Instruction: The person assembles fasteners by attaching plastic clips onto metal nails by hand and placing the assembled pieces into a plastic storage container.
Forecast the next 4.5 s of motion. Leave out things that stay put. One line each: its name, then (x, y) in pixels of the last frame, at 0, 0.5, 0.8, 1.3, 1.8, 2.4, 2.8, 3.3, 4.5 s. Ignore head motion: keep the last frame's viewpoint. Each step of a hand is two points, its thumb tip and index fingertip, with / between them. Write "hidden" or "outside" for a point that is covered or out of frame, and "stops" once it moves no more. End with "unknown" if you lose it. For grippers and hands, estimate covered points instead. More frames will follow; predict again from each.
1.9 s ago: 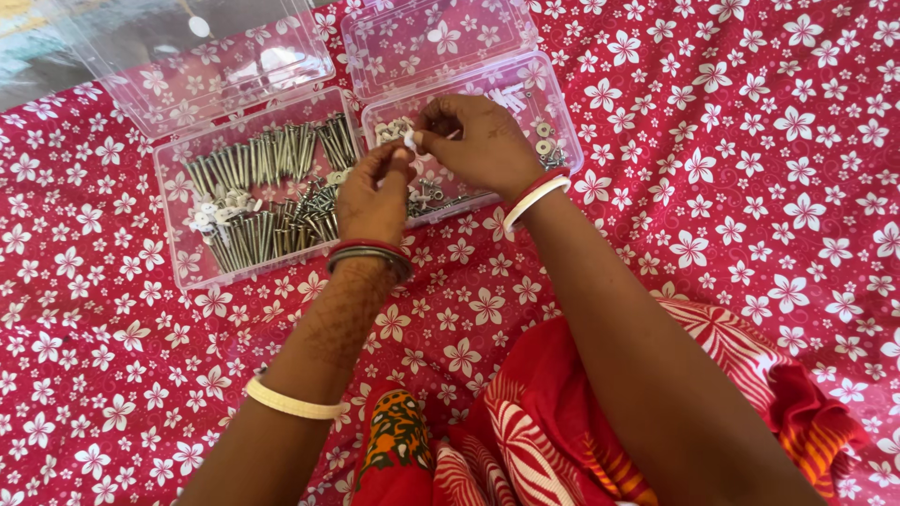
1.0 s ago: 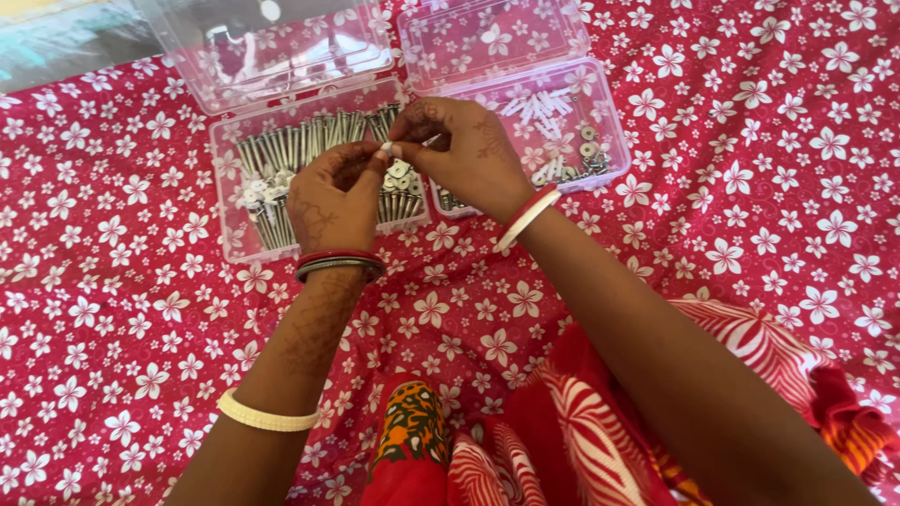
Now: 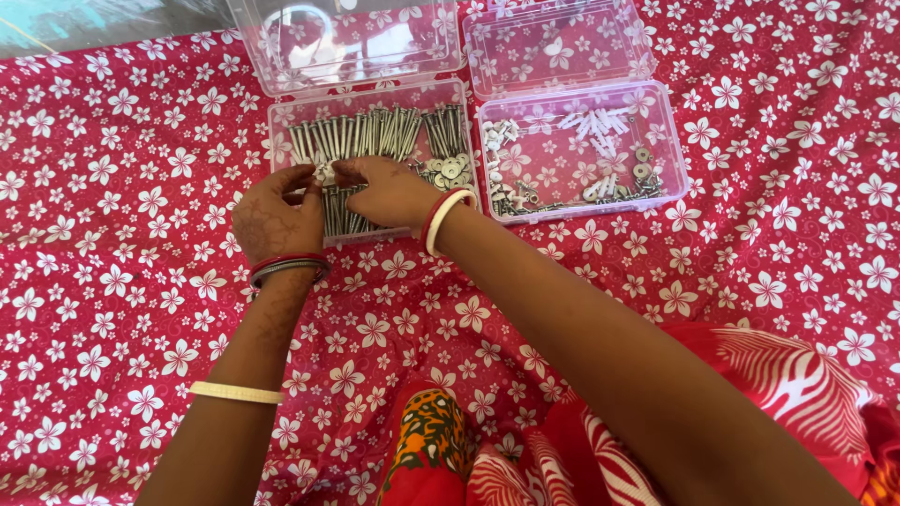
left hand: (318, 179)/(309, 169) (301, 150)/(349, 139) (404, 117)/(453, 107) (477, 143)/(508, 155) (479, 145)/(503, 156) (487, 138)/(496, 158) (484, 139)/(507, 152) (486, 140)/(502, 153) (519, 132)/(507, 126)
right hand: (353, 200)/(335, 165) (441, 122)/(418, 131) (558, 99)/(505, 102) (549, 148)/(534, 149) (524, 187)/(516, 182) (525, 198)/(519, 184) (520, 199)/(516, 188) (520, 190)/(521, 182) (533, 127)/(537, 118)

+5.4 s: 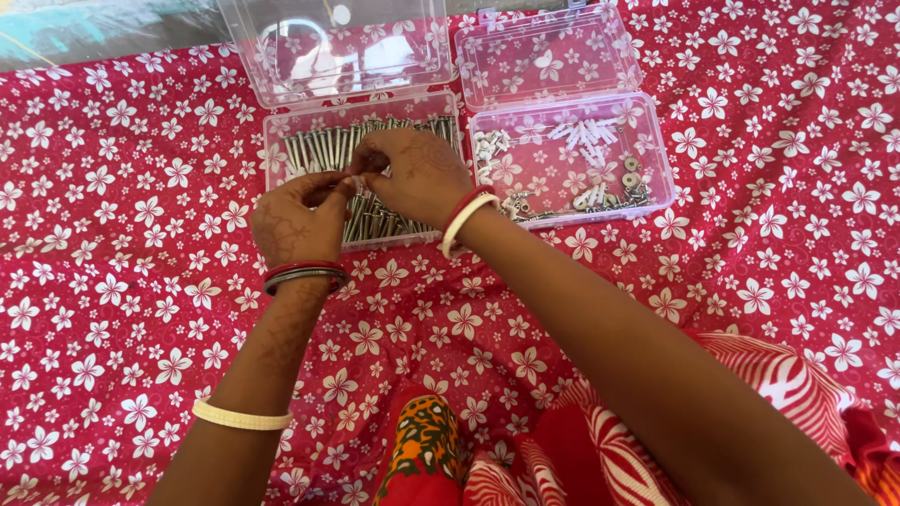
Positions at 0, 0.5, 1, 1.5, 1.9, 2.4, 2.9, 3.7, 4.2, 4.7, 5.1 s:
white plastic cable clip with nail: (356, 177) (314, 182) hidden hidden hidden hidden hidden hidden hidden hidden hidden
white plastic cable clip with nail: hidden hidden hidden hidden hidden hidden (520, 164) (523, 146) (455, 161) (337, 178) (323, 181)
left hand: (353, 181)/(344, 183) (306, 188)/(298, 183) (272, 161)/(294, 158) (318, 134)/(369, 112) (428, 137)/(470, 131) (466, 153)/(494, 176) (507, 170)/(509, 182) (517, 155)/(509, 149) (450, 165)/(443, 158) (331, 186)/(326, 176) (317, 196)/(316, 183)
right hand: (360, 177)/(361, 166) (336, 197)/(315, 174) (336, 173)/(336, 166) (484, 80)/(427, 97) (583, 102)/(525, 110) (534, 190)/(515, 189) (535, 184)/(528, 181) (533, 149)/(533, 136) (465, 162)/(463, 149) (352, 195)/(340, 165) (348, 204)/(328, 170)

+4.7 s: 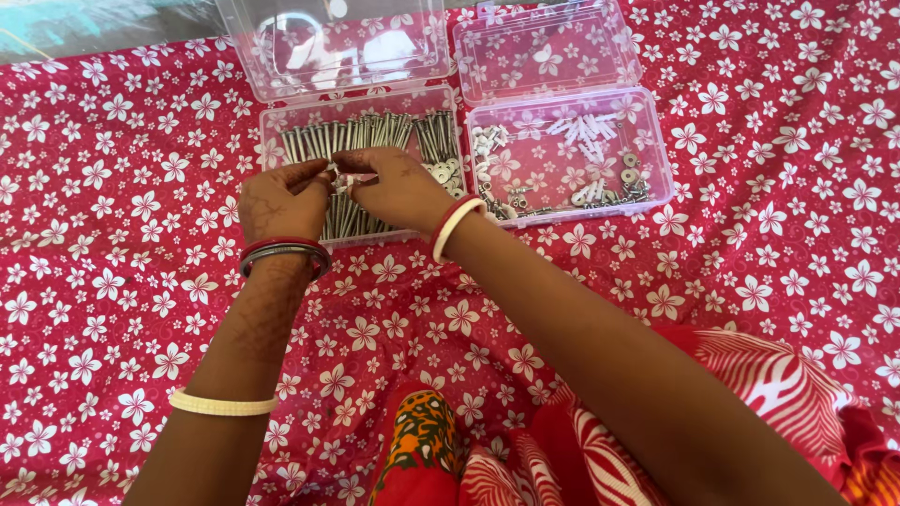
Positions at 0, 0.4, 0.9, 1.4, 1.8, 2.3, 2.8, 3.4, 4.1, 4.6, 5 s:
white plastic cable clip with nail: hidden hidden hidden hidden hidden hidden hidden (525, 144) (497, 144) (384, 158) (310, 173)
left hand: (327, 177)/(322, 167) (314, 188)/(313, 175) (271, 112)/(345, 104) (423, 119)/(474, 120) (456, 138)/(494, 164) (464, 136)/(502, 159) (467, 145)/(501, 167) (521, 150)/(516, 138) (492, 151)/(486, 144) (375, 161)/(374, 154) (297, 172)/(302, 165)
right hand: (349, 186)/(337, 156) (345, 195)/(325, 162) (424, 90)/(389, 103) (565, 97)/(508, 111) (521, 162)/(515, 154) (515, 196)/(505, 190) (517, 190)/(517, 186) (534, 152)/(530, 149) (507, 145)/(505, 135) (389, 157)/(390, 146) (331, 177)/(316, 167)

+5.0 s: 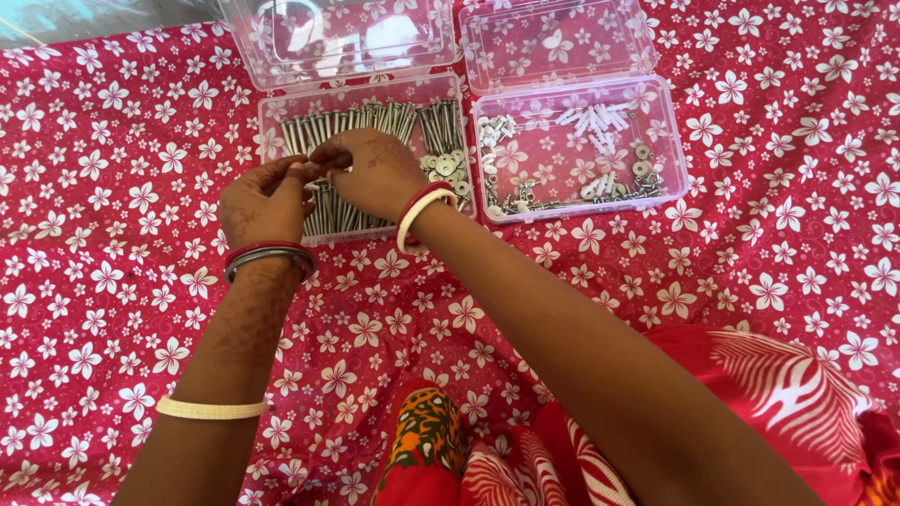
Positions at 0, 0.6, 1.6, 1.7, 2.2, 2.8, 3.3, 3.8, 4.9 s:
white plastic cable clip with nail: hidden hidden hidden hidden hidden (524, 154) (519, 169) (517, 162) (375, 146)
left hand: (299, 164)/(305, 158) (263, 156)/(284, 156) (438, 117)/(490, 116) (454, 116)/(505, 123) (465, 137)/(491, 143) (497, 154)/(505, 157) (500, 182)/(507, 173) (511, 169)/(505, 160) (362, 145)/(358, 135)
right hand: (334, 170)/(319, 159) (322, 167)/(315, 157) (597, 80)/(527, 93) (601, 83)/(535, 98) (516, 168)/(503, 159) (534, 156)/(527, 149) (533, 170)/(529, 159) (529, 166)/(530, 152) (388, 143)/(376, 126)

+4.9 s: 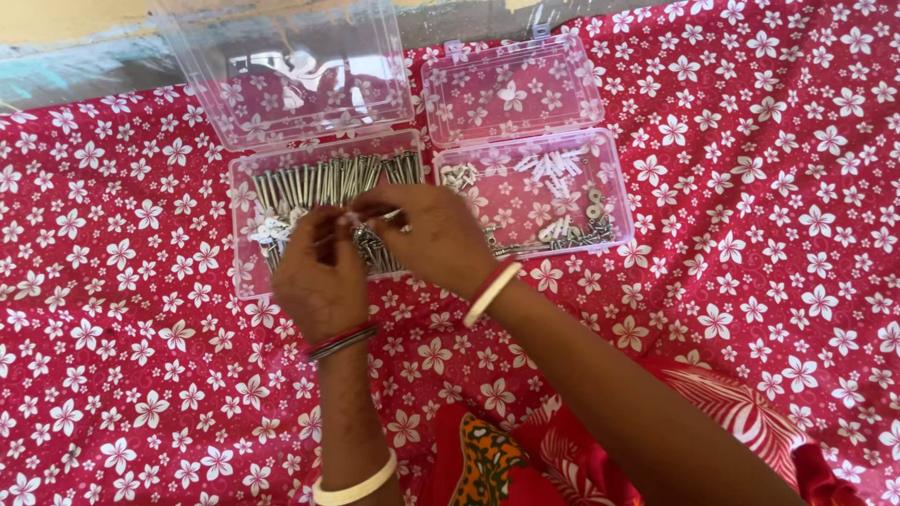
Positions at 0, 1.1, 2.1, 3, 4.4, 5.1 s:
left hand: (340, 217)/(335, 206) (140, 244)/(206, 200) (427, 210)/(466, 191) (489, 209)/(487, 214) (373, 233)/(365, 224) (369, 200)/(390, 200)
right hand: (367, 217)/(354, 200) (320, 180)/(297, 190) (513, 189)/(498, 184) (518, 213)/(520, 205) (399, 224)/(398, 213) (442, 208)/(435, 204)

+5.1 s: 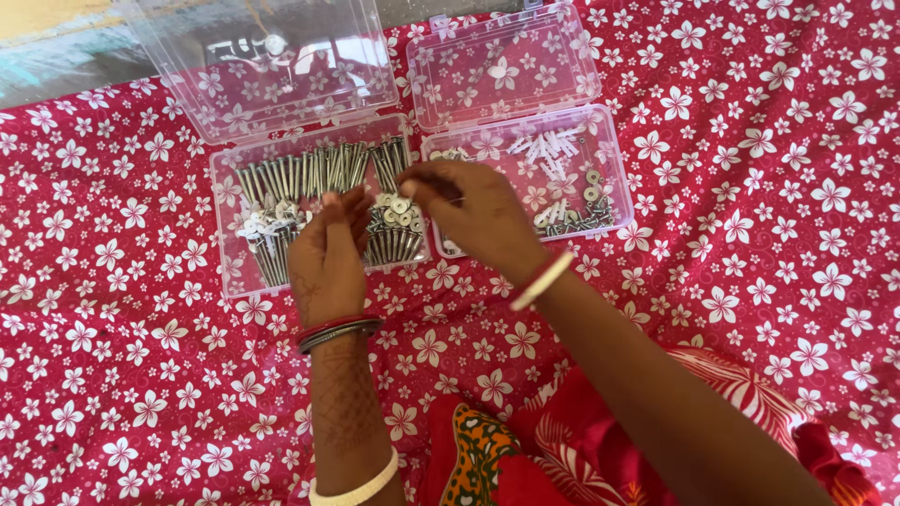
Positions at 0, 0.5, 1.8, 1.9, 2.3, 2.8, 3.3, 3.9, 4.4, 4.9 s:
small metal fastener: hidden hidden hidden hidden (491, 190) (466, 177) (381, 222) hidden hidden hidden
left hand: (331, 193)/(359, 189) (423, 185)/(462, 181) (465, 175)/(475, 220) (469, 174)/(474, 219) (485, 193)/(478, 190) (461, 179)/(450, 171) (373, 227)/(363, 223) (357, 205)/(372, 207) (448, 207)/(462, 220) (494, 206)/(484, 236)
right hand: (407, 197)/(403, 192) (528, 162)/(497, 161) (499, 208)/(497, 202) (498, 205)/(496, 200) (498, 191)/(501, 182) (479, 178)/(474, 167) (395, 217)/(388, 209) (399, 213)/(392, 202) (519, 190)/(498, 183) (501, 220)/(503, 217)

